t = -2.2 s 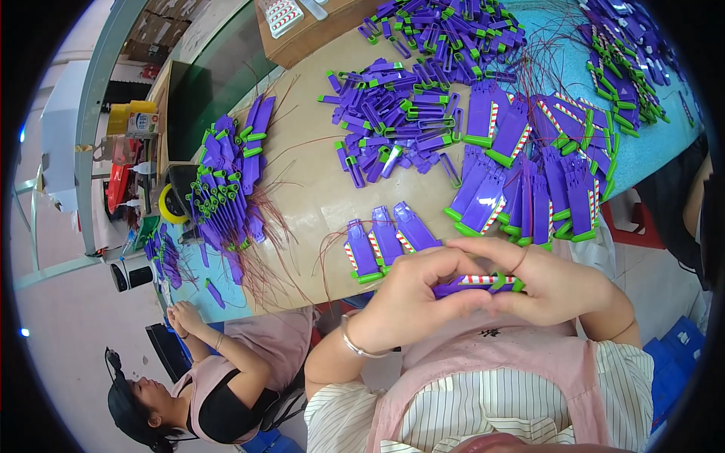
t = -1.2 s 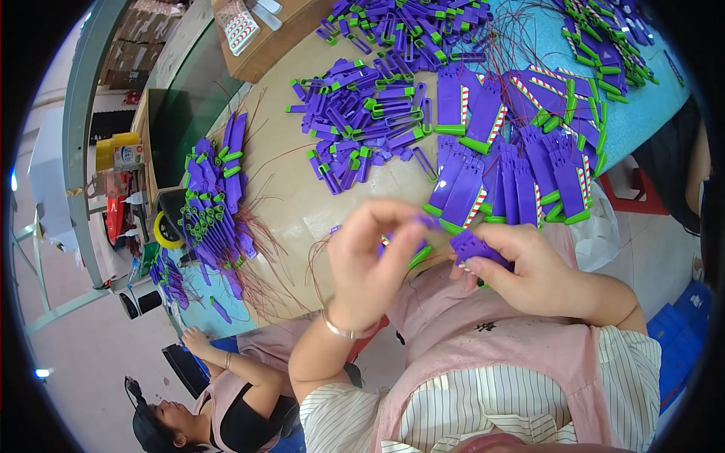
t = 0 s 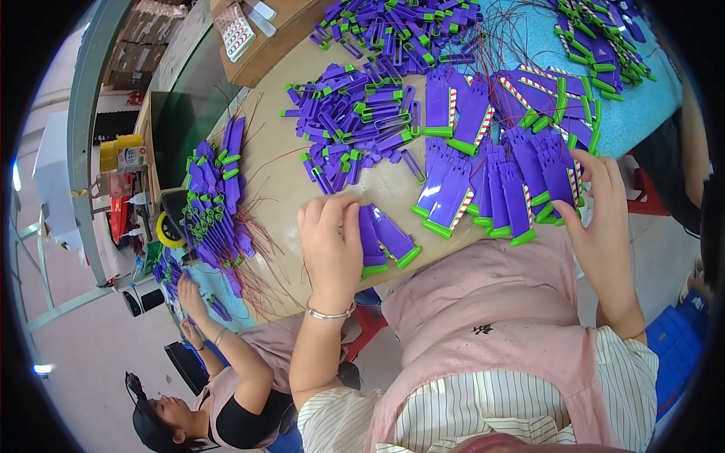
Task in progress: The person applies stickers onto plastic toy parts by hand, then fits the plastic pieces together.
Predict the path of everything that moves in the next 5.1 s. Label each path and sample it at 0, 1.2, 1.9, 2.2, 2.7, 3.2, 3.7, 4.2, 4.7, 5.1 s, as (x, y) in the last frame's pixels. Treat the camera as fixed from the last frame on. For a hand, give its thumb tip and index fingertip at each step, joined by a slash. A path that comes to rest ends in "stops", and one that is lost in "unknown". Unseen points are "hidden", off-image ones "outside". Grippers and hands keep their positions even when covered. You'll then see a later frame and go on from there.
purple toy wing with green tip and striped sticker: hidden (485, 271) (475, 271) (487, 287) (491, 258) (465, 283) (369, 239) stops
small purple plastic connector: hidden hidden hidden hidden (484, 257) (479, 272) hidden hidden hidden hidden
left hand: (353, 208)/(356, 201) (476, 276)/(485, 234) (388, 247)/(402, 280) (379, 169)/(391, 152) (479, 259)/(469, 246) (475, 274)/(477, 263) (275, 241)/(278, 241) (287, 236)/(286, 227) (298, 235)/(299, 226) (448, 267)/(446, 224)
right hand: (566, 203)/(573, 156) (491, 280)/(487, 274) (500, 290)/(484, 229) (502, 296)/(494, 270) (494, 266)/(485, 257) (492, 286)/(506, 285) (591, 220)/(590, 215) (581, 225)/(582, 228) (574, 196)/(575, 196) (570, 196)/(570, 196)

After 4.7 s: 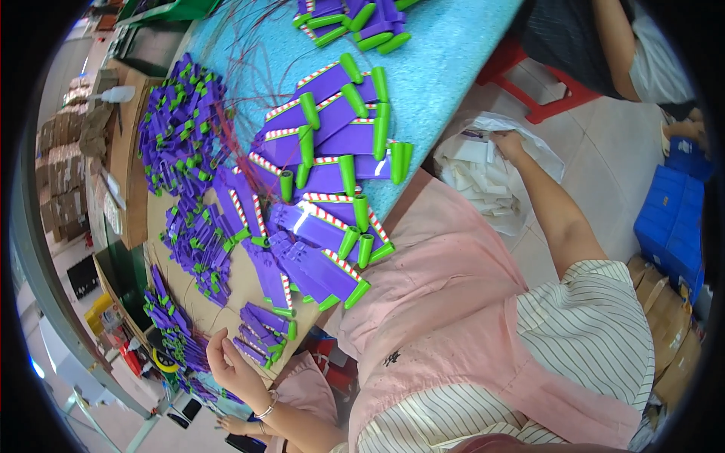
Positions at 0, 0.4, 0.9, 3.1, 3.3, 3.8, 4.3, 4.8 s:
purple toy wing with green tip and striped sticker: hidden hidden hidden (268, 300) (279, 300) (294, 329) (284, 331) (299, 323)
narrow purple clip with green end: hidden hidden hidden (237, 299) (251, 312) (286, 322) hidden hidden
left hand: (224, 341)/(224, 333) (322, 328)/(285, 308) (350, 222)/(318, 175) (243, 306)/(236, 308) (255, 321)/(234, 303) (291, 334)/(271, 310) (215, 323)/(228, 328) (250, 315)/(235, 302)
right hand: (490, 134)/(492, 133) (488, 136)/(489, 135) (514, 123)/(508, 131) (278, 303)/(270, 290) (289, 300)/(289, 296) (298, 330)/(300, 324) (300, 341)/(271, 320) (302, 336)/(304, 333)

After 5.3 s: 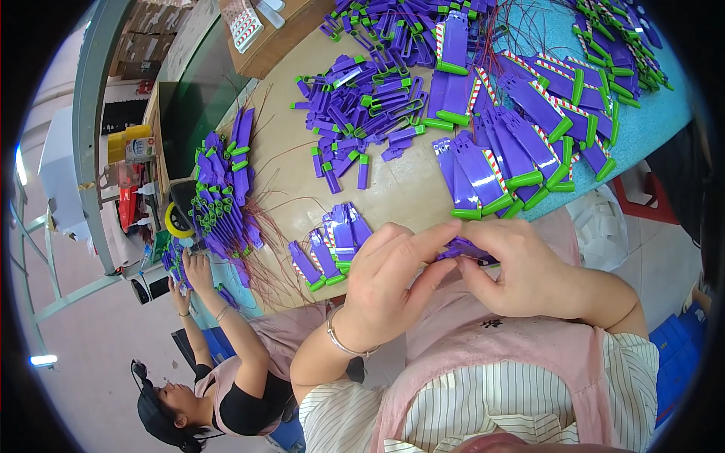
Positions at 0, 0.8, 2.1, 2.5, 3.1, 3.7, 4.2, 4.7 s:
purple toy wing with green tip and striped sticker: (470, 251) (395, 231) (395, 231) (395, 231) (395, 231) (395, 231) (395, 231) hidden
purple toy wing with green tip and striped sticker: hidden hidden (444, 245) (455, 261) (463, 231) (430, 237) (386, 217) (386, 217)
purple toy wing with green tip and striped sticker: hidden hidden (437, 192) (437, 192) (437, 192) (437, 192) (427, 198) (441, 210)
left hand: (443, 262)/(449, 218) (379, 200)/(373, 195) (440, 236)/(432, 245) (387, 169)/(391, 157) (435, 233)/(423, 221) (408, 226)/(405, 217) (351, 167)/(347, 156) (406, 214)/(393, 171)
right hand: (463, 266)/(460, 253) (475, 208)/(480, 163) (452, 269)/(418, 201) (457, 276)/(443, 245) (451, 240)/(456, 241) (433, 245)/(442, 230) (447, 208)/(428, 179) (441, 203)/(433, 221)

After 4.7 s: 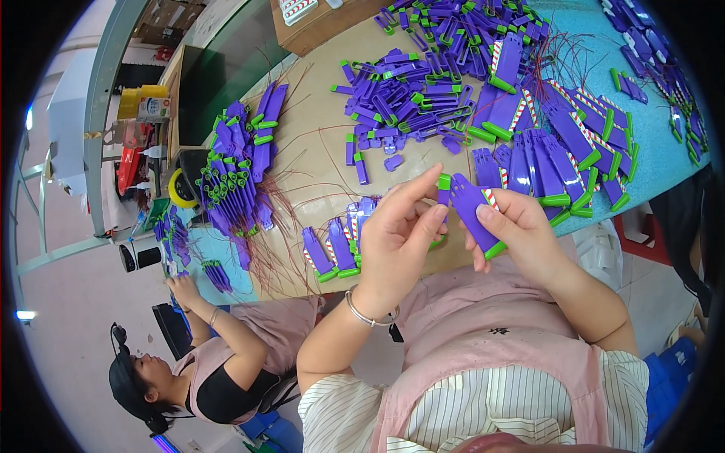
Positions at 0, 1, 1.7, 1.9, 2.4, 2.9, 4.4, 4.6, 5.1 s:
purple toy wing with green tip and striped sticker: (476, 215) (458, 233) (479, 237) (475, 238) (450, 242) (412, 204) (412, 204) (412, 204) hidden
purple toy wing with green tip and striped sticker: hidden hidden hidden hidden hidden hidden (455, 226) (459, 209) (495, 260)
left hand: (442, 214)/(436, 170) (329, 162)/(366, 199) (450, 241)/(457, 218) (447, 230)/(447, 209) (422, 235)/(423, 224) (365, 180)/(348, 178) (463, 224)/(455, 221) (373, 165)/(394, 196) (449, 157)/(443, 143)
right hand: (479, 208)/(466, 225) (463, 248)/(445, 205) (464, 245)/(466, 245) (464, 249)/(474, 246) (481, 256)/(482, 238) (569, 201)/(566, 149) (450, 243)/(424, 168) (472, 226)/(452, 181) (489, 279)/(491, 258)

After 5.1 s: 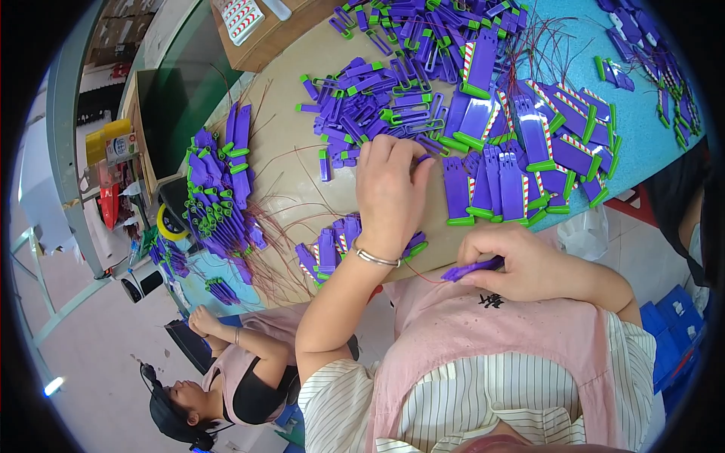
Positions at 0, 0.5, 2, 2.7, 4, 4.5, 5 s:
purple toy wing with green tip and striped sticker: (473, 268) (475, 230) (466, 252) (466, 269) (485, 238) (446, 220) (446, 220)
narrow purple clip with green end: hidden hidden hidden hidden (432, 148) (432, 148) (429, 184)
small purple plastic connector: (423, 160) (450, 225) hidden hidden hidden hidden hidden
left hand: (425, 165)/(417, 153) (452, 229)/(440, 221) (222, 127)/(223, 112) (390, 166)/(391, 153) (464, 233)/(459, 229) (419, 178)/(425, 159) (427, 190)/(414, 158)
right hand: (469, 286)/(470, 267) (463, 238)/(462, 239) (458, 257)/(458, 264) (460, 276)/(460, 283) (470, 248)/(478, 243) (510, 214)/(512, 163) (501, 220)/(484, 214)

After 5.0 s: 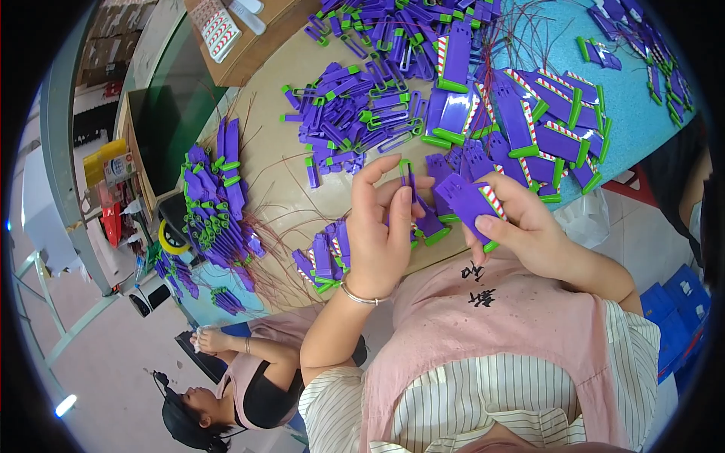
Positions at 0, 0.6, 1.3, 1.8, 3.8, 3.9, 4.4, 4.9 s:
purple toy wing with green tip and striped sticker: (471, 208) (466, 225) (431, 236) (449, 229) hidden hidden hidden hidden
purple toy wing with green tip and striped sticker: hidden hidden hidden hidden (449, 223) (450, 226) (421, 238) (448, 242)
narrow purple clip with green end: (409, 185) (457, 212) hidden hidden hidden hidden hidden hidden
left hand: (409, 191)/(393, 160) (446, 231)/(454, 191) (356, 180)/(357, 190) (421, 234)/(411, 225) (422, 228)/(408, 191) (426, 231)/(418, 195) (424, 224)/(421, 236) (365, 168)/(359, 171)
right hand: (484, 216)/(467, 211) (458, 228)/(461, 242) (442, 251)/(422, 223) (440, 241)/(440, 243) (452, 217)/(446, 235) (450, 224)/(447, 239) (439, 249)/(412, 188) (446, 257)/(445, 238)

